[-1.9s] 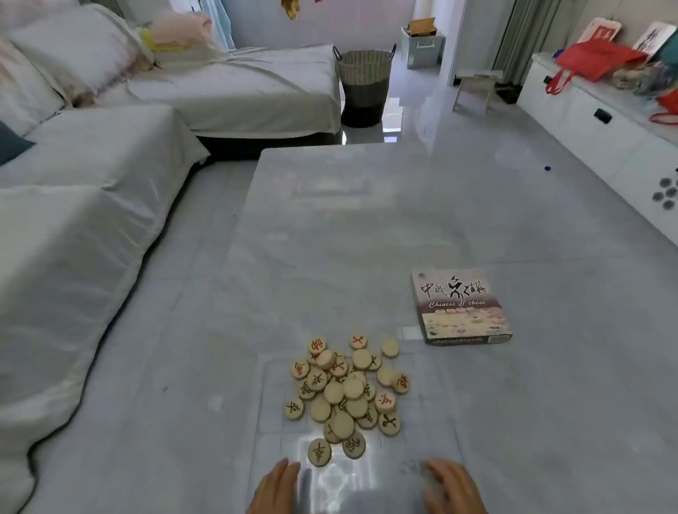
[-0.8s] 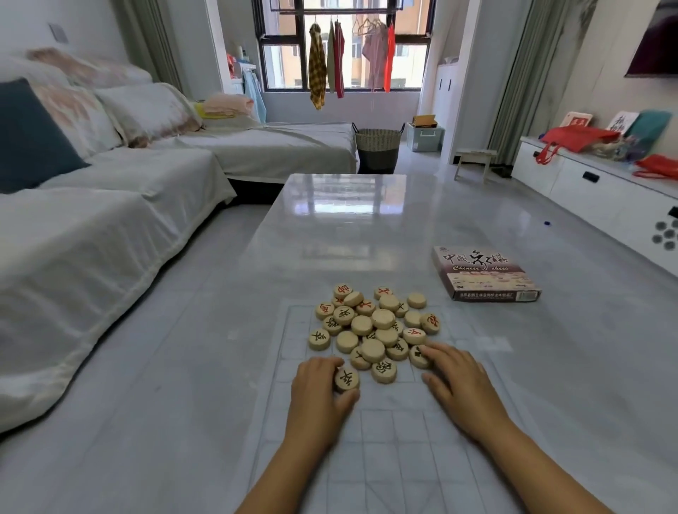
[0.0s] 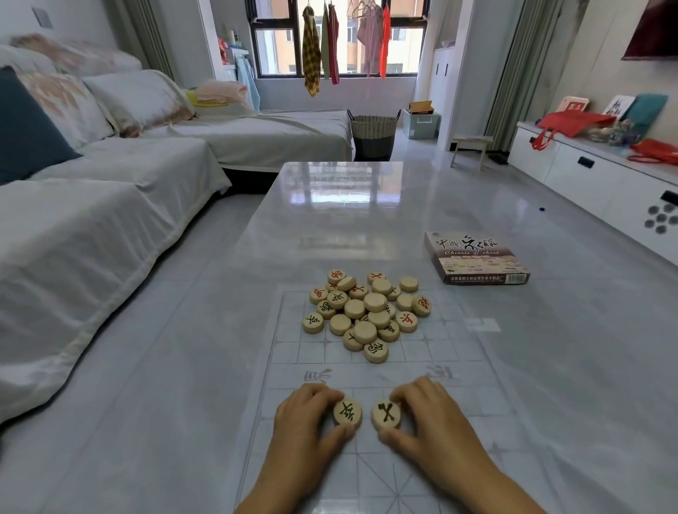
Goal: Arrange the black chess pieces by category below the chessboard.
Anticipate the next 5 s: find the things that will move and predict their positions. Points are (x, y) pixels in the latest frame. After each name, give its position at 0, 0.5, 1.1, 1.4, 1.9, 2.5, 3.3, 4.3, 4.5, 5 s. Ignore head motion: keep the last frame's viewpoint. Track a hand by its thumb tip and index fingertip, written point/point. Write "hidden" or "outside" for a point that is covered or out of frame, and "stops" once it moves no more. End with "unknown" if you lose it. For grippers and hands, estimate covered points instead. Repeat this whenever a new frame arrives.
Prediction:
wooden chess piece, black soldier: (347, 412) (343, 412) (346, 432) stops
wooden chess piece, black elephant: (376, 350) (383, 358) (405, 387) (397, 397) stops
wooden chess piece, black horse: (389, 331) (389, 331) (389, 331) (389, 331) (427, 374) (427, 393) stops
wooden chess piece, black chariot: (353, 340) (353, 340) (353, 340) (353, 340) (353, 340) (353, 340) (353, 340) (353, 340) (353, 340) (368, 347)
wooden chess piece, red soldier: hidden hidden (361, 328) (334, 397) (334, 399) (330, 397) (309, 378) stops
left hand: (359, 424)/(352, 390) (352, 427)/(351, 396) (365, 329)/(362, 317) (335, 379)/(326, 378) (357, 345)/(346, 322) (337, 404)/(338, 378) (318, 384)/(312, 351) (316, 383)/(313, 349) (318, 384)/(310, 347) (333, 395)/(330, 351)
right hand: (375, 421)/(382, 387) (374, 356)/(389, 343) (404, 400)/(402, 371) (395, 343)/(399, 324) (415, 377)/(420, 358) (403, 360)/(408, 338) (387, 324)/(381, 322) (347, 364)/(347, 354) (354, 365)/(346, 341) (358, 341)/(358, 326)

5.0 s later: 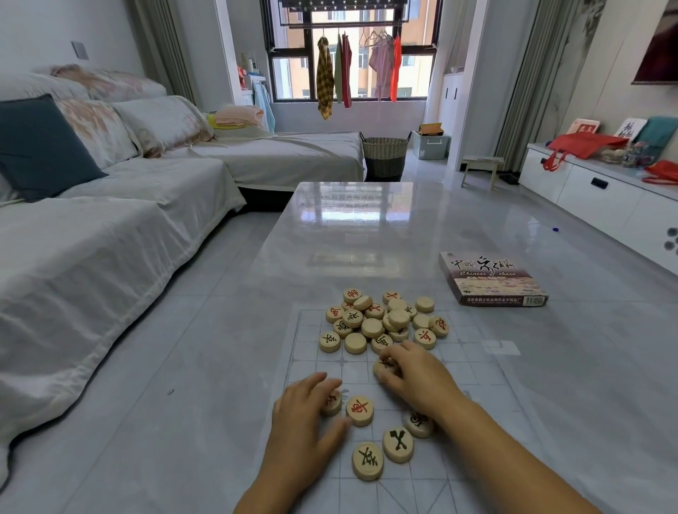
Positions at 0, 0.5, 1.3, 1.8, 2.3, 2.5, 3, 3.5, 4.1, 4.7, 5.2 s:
wooden chess piece, black chariot: (386, 368) (426, 400) stops
wooden chess piece, red cannon: hidden hidden hidden hidden (438, 381) (415, 383) (349, 390) stops
wooden chess piece, red soldier: (425, 338) (425, 338) (425, 338) (425, 338) (425, 338) (425, 338) (426, 348) (427, 364) (341, 367) stops
left hand: (353, 416)/(349, 371) (349, 388)/(344, 361) (345, 394)/(342, 363) (345, 391)/(341, 365) (345, 392)/(341, 364) (345, 393)/(340, 364) (339, 387)/(325, 349) (342, 392)/(329, 357) (315, 381)/(315, 356) stops
right hand: (375, 361)/(376, 346) (408, 350)/(405, 332) (413, 349)/(403, 347) (376, 334)/(376, 322) (442, 346)/(434, 347) (418, 369)/(431, 358) (406, 329)/(413, 308) (419, 367)/(416, 346) (394, 355)/(378, 322) (370, 349)/(368, 349) (427, 360)/(431, 351)

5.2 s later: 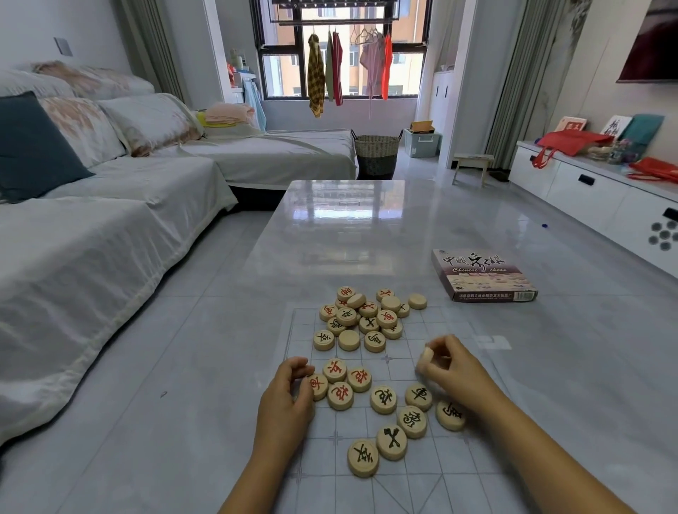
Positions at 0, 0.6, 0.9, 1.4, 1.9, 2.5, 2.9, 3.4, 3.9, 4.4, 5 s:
wooden chess piece, black horse: (374, 341) (374, 341) (374, 341) (374, 341) (373, 340) (399, 378) stops
wooden chess piece, black advisor: hidden hidden hidden (369, 324) (369, 324) (369, 324) (369, 324) (369, 324) (368, 322) (389, 338) (417, 358)
wooden chess piece, red cannon: (426, 360) (427, 369) (325, 410) stops
wooden chess piece, red chariot: hidden hidden hidden (419, 334) (358, 368) stops
right hand: (420, 356)/(424, 347) (416, 364)/(421, 347) (356, 349)/(358, 339) (408, 335)/(411, 324) (378, 338)/(371, 320) (393, 334)/(379, 322) (389, 334)/(386, 327) (450, 333)/(437, 334) (383, 342)/(369, 326) (376, 327)/(371, 314) (451, 340)/(436, 337)

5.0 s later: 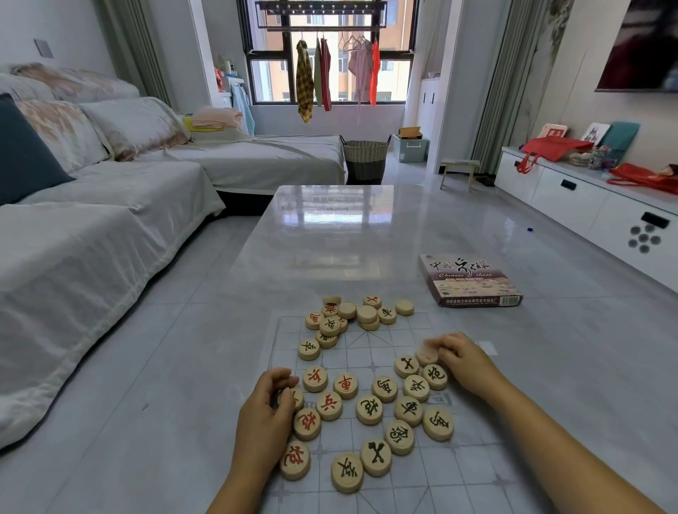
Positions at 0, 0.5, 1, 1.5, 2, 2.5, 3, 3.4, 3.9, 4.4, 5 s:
wooden chess piece, red cannon: (295, 459) (295, 459) (295, 459) (295, 459) (295, 459) (280, 435) (267, 416) (259, 403) hidden hidden hidden
wooden chess piece, red cannon: (307, 423) (307, 423) (307, 423) (307, 423) (307, 423) (299, 411) (294, 405) stops
wooden chess piece, red advisor: (428, 353) (386, 360) (327, 370) stops
wooden chess piece, red horse: hidden hidden hidden hidden (426, 361) (427, 350) (352, 370) stops
left hand: (289, 388)/(298, 372) (286, 388)/(293, 370) (287, 388)/(294, 371) (284, 387)/(292, 371) (286, 389)/(295, 373) (323, 412)/(313, 364) (313, 427)/(301, 363) (302, 413)/(286, 356) (300, 406)/(283, 360) (309, 418)/(300, 360) (308, 418)/(300, 362)
right hand: (438, 346)/(423, 343) (426, 349)/(431, 344) (354, 342)/(352, 330) (363, 313)/(361, 306) (439, 349)/(436, 340) (420, 351)/(424, 334) (344, 376)/(351, 349) (323, 340)/(306, 328) (400, 344)/(391, 335) (377, 355)/(369, 344) (384, 354)/(375, 341)

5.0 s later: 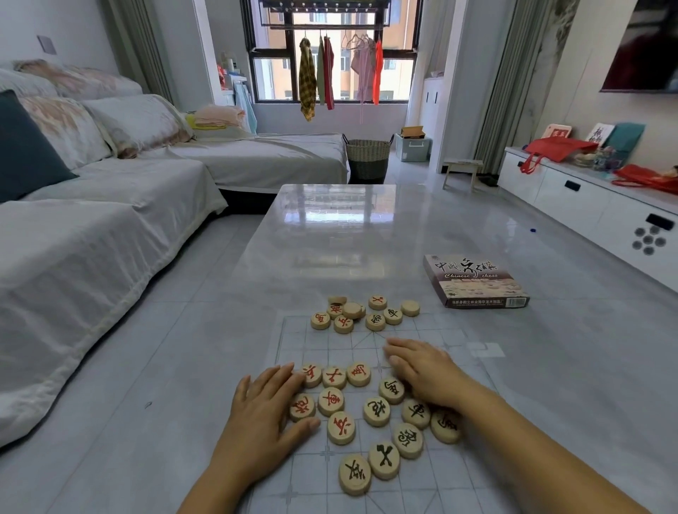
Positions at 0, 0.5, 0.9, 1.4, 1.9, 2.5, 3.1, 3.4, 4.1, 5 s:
wooden chess piece, black elephant: (375, 321) (375, 321) (383, 336) (403, 370) stops
wooden chess piece, red chariot: (331, 400) (333, 380) stops
wooden chess piece, red general: (410, 307) (410, 307) (410, 307) (409, 307) (453, 359) (449, 366) (414, 322) (354, 363) stops
wooden chess piece, red soldier: hidden hidden hidden hidden hidden hidden hidden hidden (391, 337) (361, 349)
left hand: (316, 419)/(306, 363) (337, 384)/(321, 346) (330, 379)/(311, 360) (324, 373)/(308, 362) (324, 372)/(307, 363) (318, 372)/(304, 358) (319, 374)/(304, 355) (319, 374)/(307, 367) (320, 366)/(306, 365) (319, 365)/(307, 366)
right hand: (391, 355)/(381, 342) (398, 342)/(391, 330) (377, 332)/(375, 319) (412, 312)/(408, 293) (455, 342)/(451, 356) (440, 360)/(451, 361) (403, 323)/(410, 312) (346, 330)/(354, 324) (396, 331)/(407, 322) (392, 324)/(394, 309)

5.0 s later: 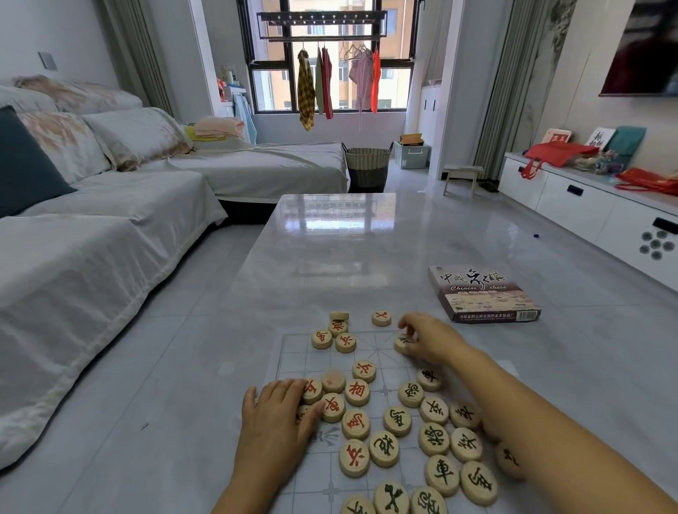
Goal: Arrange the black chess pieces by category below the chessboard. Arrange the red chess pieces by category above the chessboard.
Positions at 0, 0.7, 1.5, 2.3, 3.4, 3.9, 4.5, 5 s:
wooden chess piece, black elephant: (428, 503) (428, 503) (428, 503) (428, 503) (428, 503) (428, 503) (428, 503) (393, 431)
wooden chess piece, black chariot: (442, 475) (442, 475) (442, 475) (442, 475) (389, 396) (391, 403) stops
wooden chess piece, black cannon: (385, 448) (385, 448) (385, 448) (385, 448) (385, 448) (366, 432) (342, 369) (342, 369)
wooden chess piece, black general: (433, 438) (433, 438) (433, 438) (433, 438) (391, 374) stops
wooden chess piece, red chariot: (332, 407) (332, 407) (332, 407) (332, 407) (344, 352) hidden hidden hidden
wooden chess piece, red advisor: (334, 380) (334, 380) (334, 380) (334, 380) (351, 336) hidden hidden hidden
wooden chess piece, red horse: (356, 424) (356, 424) (356, 424) (356, 424) (366, 359) stops
wooden chess piece, red general: (357, 391) (357, 391) (357, 391) (357, 391) (372, 341) hidden hidden hidden
left hand: (320, 392)/(308, 390) (323, 399)/(310, 389) (319, 389)/(307, 395) (319, 398)/(309, 384) (368, 360)/(337, 329) (416, 513)/(395, 470) (317, 447)/(286, 397) (306, 445)/(278, 407)
right hand: (397, 343)/(399, 326) (369, 316)/(363, 301) (419, 305)/(424, 290) (400, 334)/(396, 326) (380, 401)/(390, 349) (456, 364)/(444, 354) (447, 422)/(446, 400) (374, 410)/(378, 382)

